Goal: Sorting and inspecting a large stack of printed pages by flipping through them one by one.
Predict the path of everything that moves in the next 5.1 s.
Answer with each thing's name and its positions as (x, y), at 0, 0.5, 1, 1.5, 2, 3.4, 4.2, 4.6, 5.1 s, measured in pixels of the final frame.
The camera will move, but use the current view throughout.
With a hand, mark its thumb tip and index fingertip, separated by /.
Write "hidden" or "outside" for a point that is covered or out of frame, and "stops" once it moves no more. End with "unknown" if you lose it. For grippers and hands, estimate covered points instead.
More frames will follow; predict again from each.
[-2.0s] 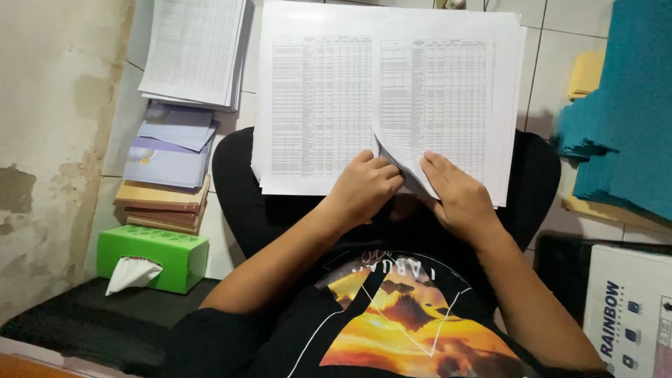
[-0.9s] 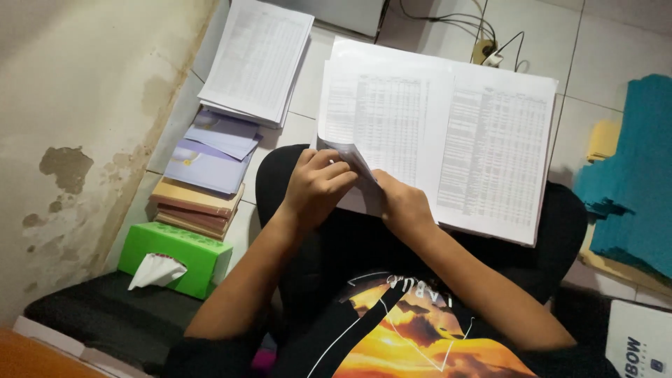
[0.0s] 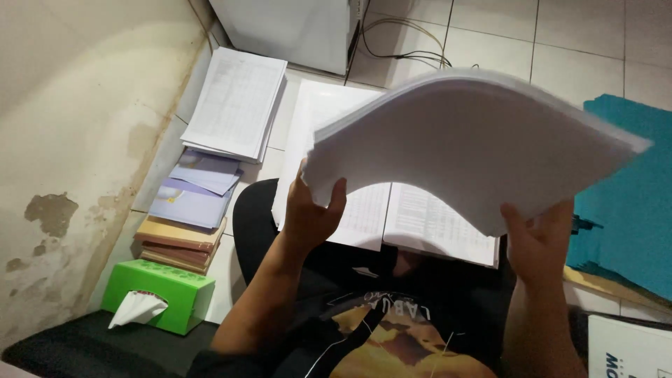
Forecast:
bundle of printed sheets: (462, 142) (433, 168) (426, 204) (414, 169) (410, 177) (417, 195) (414, 186) (414, 187) (413, 199)
left hand: (354, 183)/(328, 156) (360, 184)/(357, 172) (360, 206)/(332, 190) (365, 187)/(387, 164) (329, 176)/(303, 165) (321, 191)/(331, 175) (327, 184)/(309, 161) (323, 187)/(330, 175) (331, 194)/(321, 157)
right hand: (507, 202)/(540, 169) (462, 210)/(481, 203) (490, 230)/(507, 198) (441, 209)/(441, 178) (473, 208)/(478, 191) (485, 216)/(502, 185) (492, 213)/(534, 185) (497, 213)/(505, 190) (499, 204)/(501, 180)

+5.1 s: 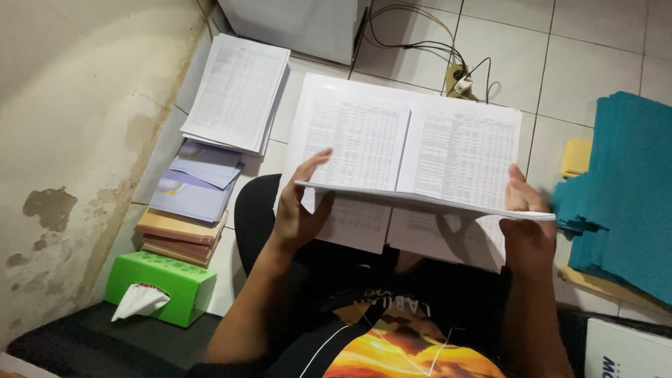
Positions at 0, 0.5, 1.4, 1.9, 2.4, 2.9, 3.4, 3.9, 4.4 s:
bundle of printed sheets: (422, 203) (424, 197) (448, 181) (448, 195) (479, 149) (307, 76) (212, 78) (234, 94) (238, 100)
left hand: (337, 195)/(329, 157) (333, 183)/(332, 180) (375, 213)/(389, 181) (385, 191)/(377, 176) (357, 226)/(370, 191) (250, 173)/(246, 158) (203, 117)/(203, 129) (216, 128)/(208, 137) (265, 168)/(252, 153)
right hand: (510, 211)/(512, 186) (490, 213)/(500, 204) (458, 245)/(497, 182) (445, 221)/(461, 198) (466, 214)/(466, 205) (366, 134)/(316, 132) (333, 148)/(349, 163) (334, 145)/(350, 160) (335, 145)/(345, 157)

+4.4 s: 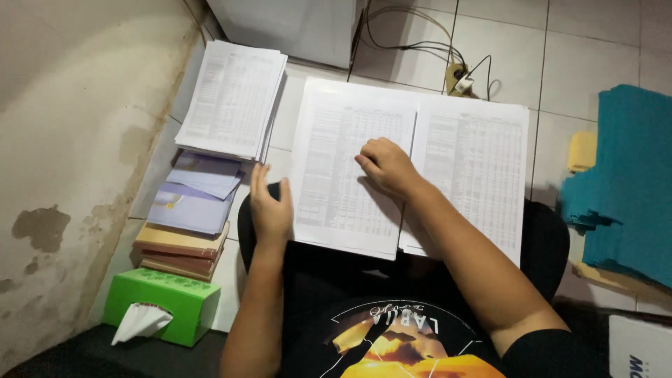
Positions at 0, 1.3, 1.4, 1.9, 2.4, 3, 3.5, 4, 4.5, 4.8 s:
bundle of printed sheets: hidden (492, 173) (491, 175) (480, 179) (471, 179) (378, 167) (383, 182) (556, 157) (507, 183) (491, 160)
left hand: (284, 180)/(269, 166) (448, 242)/(454, 226) (443, 239)/(452, 229) (446, 344)/(431, 338) (356, 241)/(355, 211) (340, 239)/(338, 221) (368, 204)/(376, 189) (454, 257)/(450, 236) (454, 243)/(459, 234) (344, 229)/(338, 204)
right hand: (357, 154)/(367, 165) (478, 255)/(489, 222) (474, 254)/(488, 223) (497, 252)/(478, 224) (470, 228)/(461, 203) (366, 223)/(355, 201) (409, 193)/(397, 192) (534, 225)/(534, 198) (500, 255)/(481, 216) (515, 209)/(510, 199)

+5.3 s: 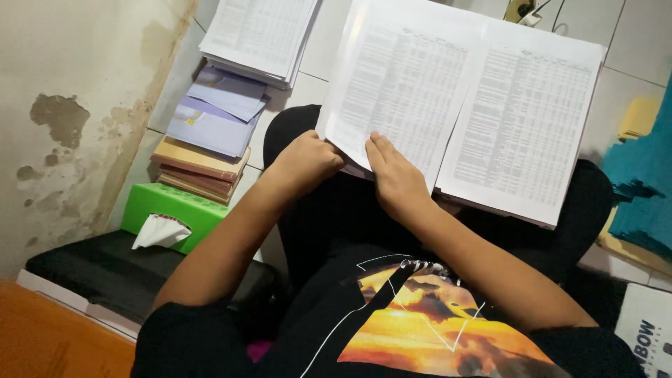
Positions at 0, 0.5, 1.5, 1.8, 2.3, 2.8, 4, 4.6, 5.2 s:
bundle of printed sheets: (404, 100) (507, 88) (547, 101) (418, 70) (402, 102) (406, 103) (569, 101) (536, 121) (533, 123)
left hand: (337, 167)/(333, 168) (456, 161)/(466, 152) (377, 156)/(370, 142) (347, 179)/(347, 156) (342, 159)/(341, 166) (343, 179)/(341, 161) (460, 201)/(472, 167) (469, 203)/(466, 197) (464, 183)/(459, 184)
right hand: (380, 168)/(371, 141) (548, 105)/(540, 97) (572, 136)/(559, 134) (403, 131)/(396, 106) (388, 163)/(381, 136) (393, 164)/(380, 139) (547, 175)/(531, 148) (511, 198)/(504, 162) (517, 197)/(504, 164)

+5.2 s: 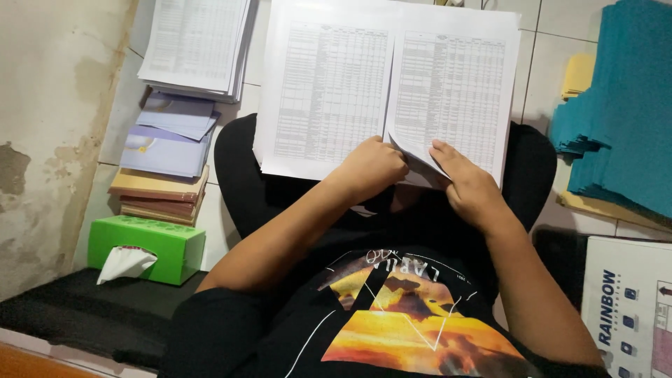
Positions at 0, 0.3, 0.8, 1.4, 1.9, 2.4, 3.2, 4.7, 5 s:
bundle of printed sheets: (449, 105) (446, 103) (346, 53) (375, 79) (456, 87) (435, 77) (321, 92) (443, 105) (445, 100)
left hand: (398, 173)/(394, 176) (409, 162)/(404, 166) (294, 184)/(290, 166) (339, 132)/(347, 119) (390, 179)/(386, 177) (301, 165)/(294, 142) (285, 170)/(275, 171) (394, 170)/(391, 171) (402, 148)/(403, 146)
right hand: (451, 179)/(432, 149) (445, 180)/(430, 147) (345, 126)/(337, 104) (413, 89)/(412, 93) (446, 169)/(429, 143) (454, 118)/(452, 111) (313, 158)/(302, 139) (453, 169)/(426, 142) (454, 163)/(443, 136)

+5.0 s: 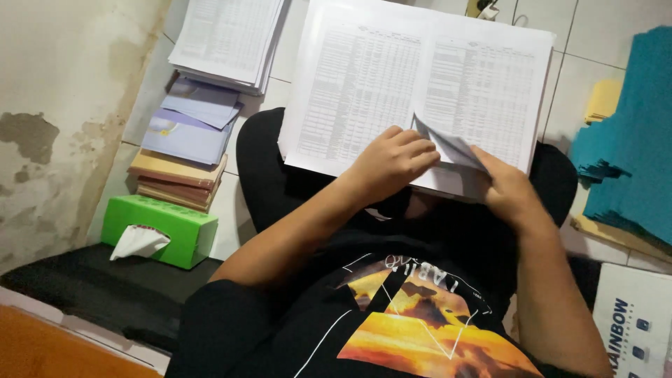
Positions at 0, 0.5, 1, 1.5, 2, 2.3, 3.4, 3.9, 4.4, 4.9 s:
bundle of printed sheets: (481, 113) (382, 83) (364, 103) (527, 80) (484, 117) (485, 98) (375, 98) (381, 97) (590, 52) (486, 116)
left hand: (435, 157)/(436, 155) (322, 170)/(312, 155) (351, 129)/(357, 113) (425, 189)/(429, 168) (434, 171)/(436, 174) (371, 150)/(373, 137) (318, 171)/(319, 157) (331, 134)/(332, 135) (439, 184)/(436, 172) (425, 179)/(421, 182)
right hand: (480, 177)/(472, 149) (361, 129)/(359, 116) (393, 138)/(381, 133) (500, 147)/(490, 125) (466, 187)/(458, 155) (510, 143)/(500, 129) (361, 158)/(354, 134) (360, 159)/(358, 131) (603, 116)/(607, 106) (488, 184)/(467, 154)

